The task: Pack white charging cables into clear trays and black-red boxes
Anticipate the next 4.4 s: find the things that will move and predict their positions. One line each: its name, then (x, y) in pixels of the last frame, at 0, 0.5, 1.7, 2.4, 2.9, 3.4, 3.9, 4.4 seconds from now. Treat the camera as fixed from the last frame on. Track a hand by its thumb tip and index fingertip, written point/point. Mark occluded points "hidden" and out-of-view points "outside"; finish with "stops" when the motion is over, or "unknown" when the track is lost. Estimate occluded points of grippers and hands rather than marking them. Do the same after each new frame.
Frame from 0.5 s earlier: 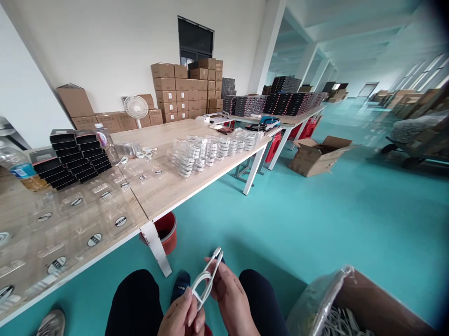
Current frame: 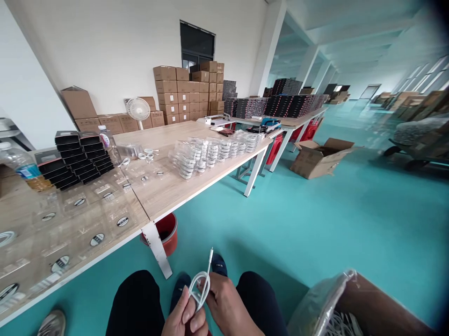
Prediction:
white charging cable: (201, 287) (198, 281) hidden hidden (215, 276) (220, 283) (200, 307) (195, 312)
clear plastic tray: (120, 216) (120, 216) (120, 216) (131, 216) (155, 253) (184, 298) (185, 301) (188, 302)
right hand: (202, 282)/(201, 300) (207, 276)/(204, 267) unknown

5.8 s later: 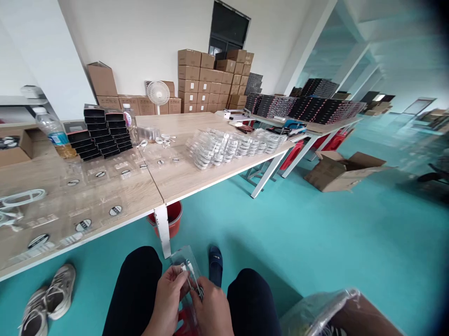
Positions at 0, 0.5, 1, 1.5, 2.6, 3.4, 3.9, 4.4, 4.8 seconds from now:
white charging cable: (196, 287) (198, 295) (192, 295) (193, 288) (189, 313) (191, 300) (193, 303) (196, 322) (196, 321)
clear plastic tray: (189, 285) (193, 285) (188, 289) (188, 283) (189, 301) (189, 293) (191, 296) (196, 310) (197, 309)
left hand: (191, 266)/(187, 274) (191, 266)/(189, 270) (193, 265)/(191, 267) (184, 258)/(182, 258) (196, 269)/(192, 276) (190, 271)/(188, 261) (191, 268)/(189, 264) (202, 292)/(199, 285) (197, 283)/(191, 262)
right hand: (197, 289)/(195, 292) (199, 280)/(199, 289) (199, 289)/(198, 295) (205, 305)/(208, 285) (193, 299)/(189, 286) unknown

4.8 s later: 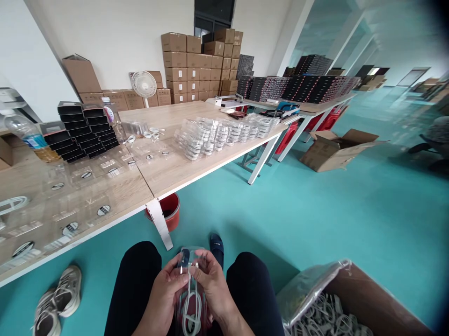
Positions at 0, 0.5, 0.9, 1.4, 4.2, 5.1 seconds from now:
white charging cable: (191, 306) (187, 306) (186, 305) (189, 293) hidden (216, 248)
clear plastic tray: (192, 295) (188, 295) (187, 294) (191, 284) hidden (216, 241)
black and red retail box: hidden hidden hidden hidden (178, 264) (208, 282)
left hand: (190, 271)/(186, 252) (182, 268)/(182, 253) (183, 264)/(181, 253) (193, 292)/(194, 271) (172, 249)/(179, 235) (201, 234)/(222, 257)
right hand: (191, 266)/(197, 253) (188, 268)/(191, 257) (192, 263)/(193, 255) (205, 251)/(203, 249) unknown

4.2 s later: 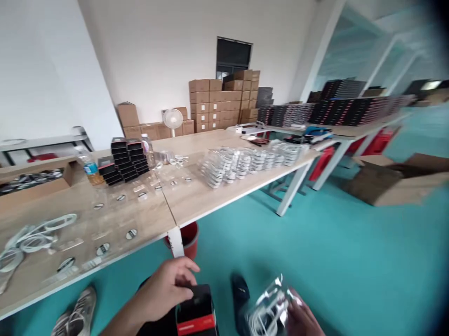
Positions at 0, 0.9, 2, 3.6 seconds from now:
white charging cable: hidden (240, 301) outside (221, 335)
black and red retail box: (196, 313) outside outside outside
left hand: (190, 292)/(198, 274) (221, 277)/(247, 314) (213, 316)/(209, 320) (226, 330)/(225, 302)

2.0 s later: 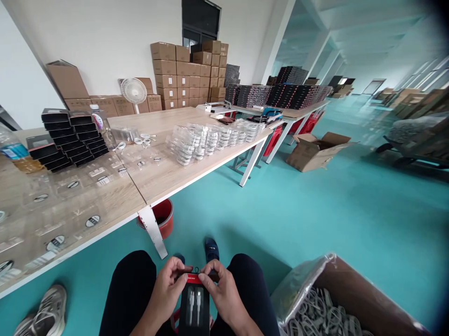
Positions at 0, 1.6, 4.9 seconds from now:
white charging cable: (195, 304) (195, 279) hidden
black and red retail box: (194, 304) (192, 295) hidden
left hand: (189, 269)/(186, 272) (199, 275)/(199, 256) unknown
right hand: (199, 271)/(203, 276) (204, 261)/(205, 250) (199, 243)/(192, 252)

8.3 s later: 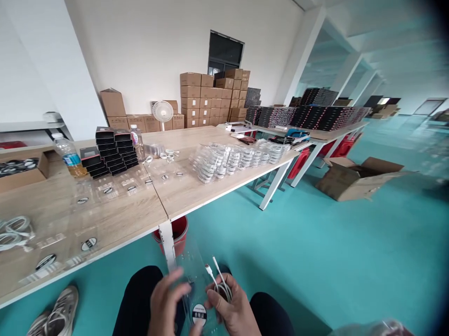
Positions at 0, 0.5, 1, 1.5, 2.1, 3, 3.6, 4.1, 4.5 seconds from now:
white charging cable: (222, 288) (225, 300) (197, 311) (194, 303) (198, 314) (191, 316) (192, 302) (190, 314) outside
clear plastic tray: (194, 294) (194, 299) (190, 301) (187, 303) (191, 304) (189, 307) (185, 297) (183, 306) (194, 323)
left hand: (191, 298)/(176, 272) (193, 288)/(186, 279) (193, 283)/(190, 292) (188, 280)/(182, 291) (191, 280)/(191, 278) (194, 280)/(193, 286) (180, 271)/(180, 274) (180, 276)/(179, 280) (196, 286)/(193, 296)
right hand: (207, 286)/(214, 287) (214, 295)/(218, 307) (195, 301)/(196, 316) (199, 310)/(194, 311) (200, 290)/(200, 306) (198, 300)/(198, 310) (207, 318)/(209, 296) (198, 324)/(200, 308) (197, 318)/(196, 301)

